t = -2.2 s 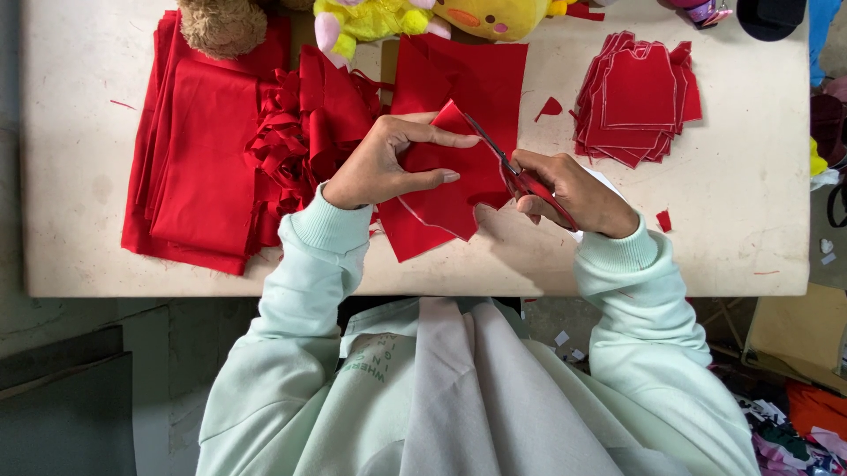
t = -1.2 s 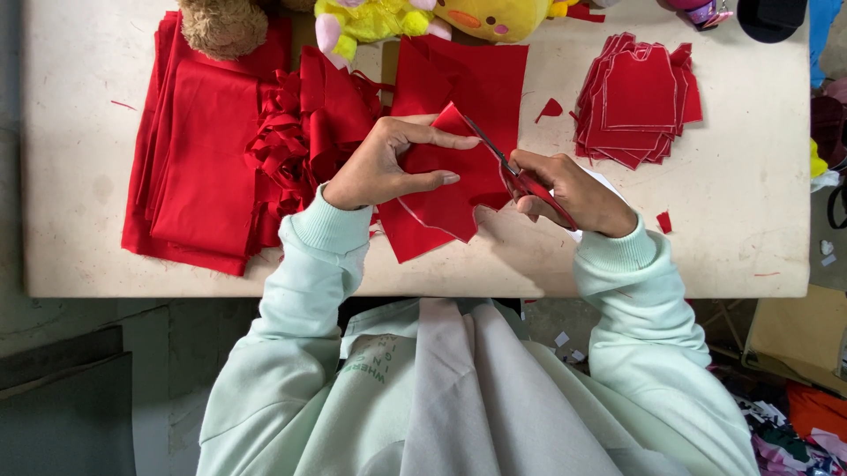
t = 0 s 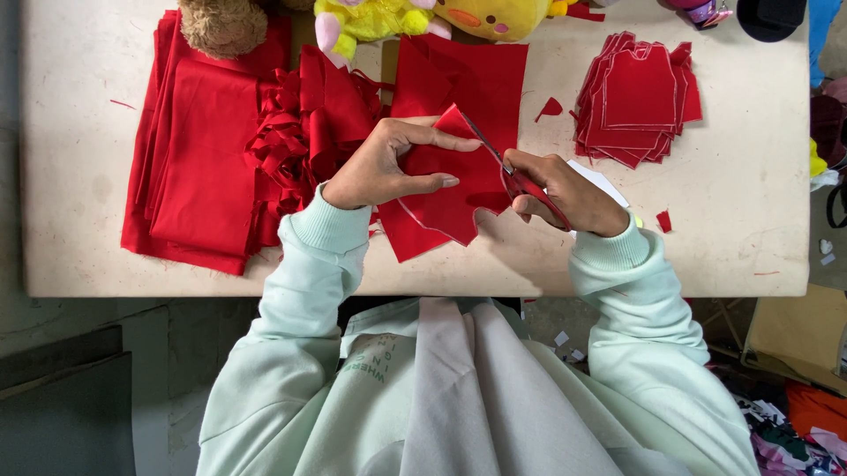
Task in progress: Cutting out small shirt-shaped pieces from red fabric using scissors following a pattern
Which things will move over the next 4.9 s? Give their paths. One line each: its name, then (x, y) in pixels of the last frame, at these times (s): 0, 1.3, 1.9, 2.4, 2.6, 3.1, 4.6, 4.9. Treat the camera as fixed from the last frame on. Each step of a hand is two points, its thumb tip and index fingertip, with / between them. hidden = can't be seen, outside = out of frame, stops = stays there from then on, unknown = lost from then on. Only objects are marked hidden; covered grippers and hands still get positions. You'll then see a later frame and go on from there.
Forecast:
red-handled scissors: (513, 173) (528, 116) (518, 124) (517, 126) (514, 130) (536, 118) (483, 173) (481, 173)
shirt-shaped red fabric piece: (454, 173) (449, 159) (442, 175) (437, 156) (434, 159) (447, 154) (410, 76) (408, 78)
left hand: (458, 182)/(476, 147) (448, 131)/(452, 162) (447, 168)/(447, 156) (430, 159)/(403, 93) (424, 152)/(407, 96) (423, 139)/(398, 83) (453, 121)/(409, 78) (449, 122)/(408, 82)
right hand: (512, 203)/(506, 191) (483, 142)/(500, 124) (483, 145)/(490, 141) (472, 160)/(494, 137) (468, 166)/(490, 139) (480, 140)/(505, 119) (479, 202)/(457, 173) (477, 202)/(463, 180)

